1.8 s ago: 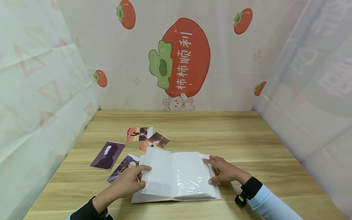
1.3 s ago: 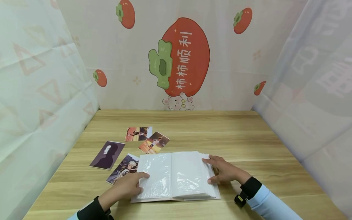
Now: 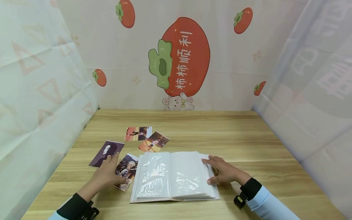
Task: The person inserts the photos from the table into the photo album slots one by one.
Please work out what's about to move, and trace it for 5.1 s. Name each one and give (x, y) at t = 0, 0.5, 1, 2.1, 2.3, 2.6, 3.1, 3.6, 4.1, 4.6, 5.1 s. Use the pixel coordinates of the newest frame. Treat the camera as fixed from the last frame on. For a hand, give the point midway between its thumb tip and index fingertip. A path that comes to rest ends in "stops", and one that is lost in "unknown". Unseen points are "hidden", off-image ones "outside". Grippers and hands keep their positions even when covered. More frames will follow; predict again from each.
photo of a white-haired character: (126, 170) (125, 171) (123, 172) (118, 175) (118, 175) (117, 176) (114, 174) (114, 162) (139, 145) (162, 149) (167, 155)
left hand: (120, 168) (116, 177) (114, 175) (108, 177) (107, 178) (104, 173) (100, 172) (100, 162) (126, 149) (149, 153) (154, 159)

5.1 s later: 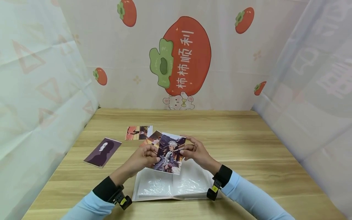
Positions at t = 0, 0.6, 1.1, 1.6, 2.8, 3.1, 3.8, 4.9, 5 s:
photo of a white-haired character: (169, 153) (171, 151) (180, 142) (183, 138) (168, 135) (167, 135) (163, 136) (162, 144) (162, 144)
left hand: (156, 158) (156, 157) (155, 173) (156, 188) (154, 189) stops
right hand: (179, 144) (182, 141) (189, 134) (192, 131) (176, 130) (175, 131) (173, 135) (171, 139) (171, 139)

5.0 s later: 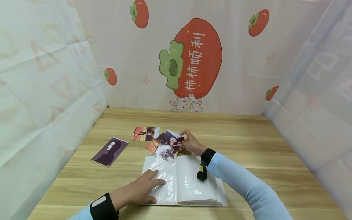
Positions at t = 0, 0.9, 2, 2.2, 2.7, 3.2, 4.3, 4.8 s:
photo of a white-haired character: (169, 146) (166, 156) (162, 170) (162, 171) stops
left hand: (158, 193) (158, 193) (159, 193) (159, 193) (159, 193) (158, 192) (154, 163) (151, 146)
right hand: (178, 141) (173, 147) (168, 158) (168, 159) (172, 155) (191, 166) (199, 177) unknown

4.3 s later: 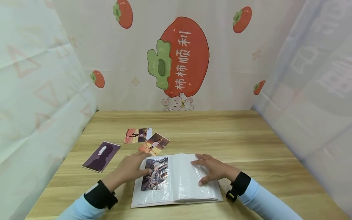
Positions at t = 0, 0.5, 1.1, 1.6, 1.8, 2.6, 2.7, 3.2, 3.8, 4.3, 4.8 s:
orange photo of a running boy: (154, 145) (154, 145) (155, 145) (154, 146) (154, 146) (156, 146) (156, 146) (154, 143) (153, 142) (153, 136) (163, 135)
left hand: (148, 164) (143, 148) (143, 153) (143, 154) (141, 153) (142, 152) (142, 151) (141, 148) (139, 144) (139, 139) (150, 141)

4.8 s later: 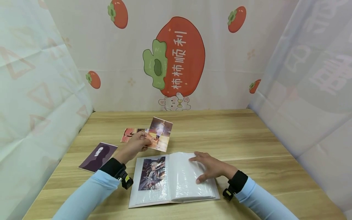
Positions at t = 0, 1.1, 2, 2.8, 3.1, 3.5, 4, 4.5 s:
orange photo of a running boy: (159, 134) (175, 145) (180, 150) (185, 147) (186, 145) (188, 145) stops
left hand: (147, 141) (160, 153) (166, 159) (170, 171) (175, 185) (177, 195) stops
right hand: (191, 172) (190, 148) (188, 141) (194, 136) stops

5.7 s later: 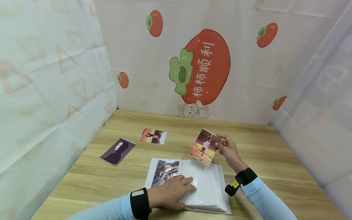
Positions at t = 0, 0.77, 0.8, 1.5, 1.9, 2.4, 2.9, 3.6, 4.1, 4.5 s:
orange photo of a running boy: (205, 147) (204, 145) (204, 145) (199, 144) (200, 149) (199, 153) (198, 158) (197, 164) (197, 169) (197, 174)
right hand: (214, 140) (213, 138) (213, 138) (209, 141) (208, 143) (205, 145) (202, 149) (201, 154) (201, 157) (201, 159)

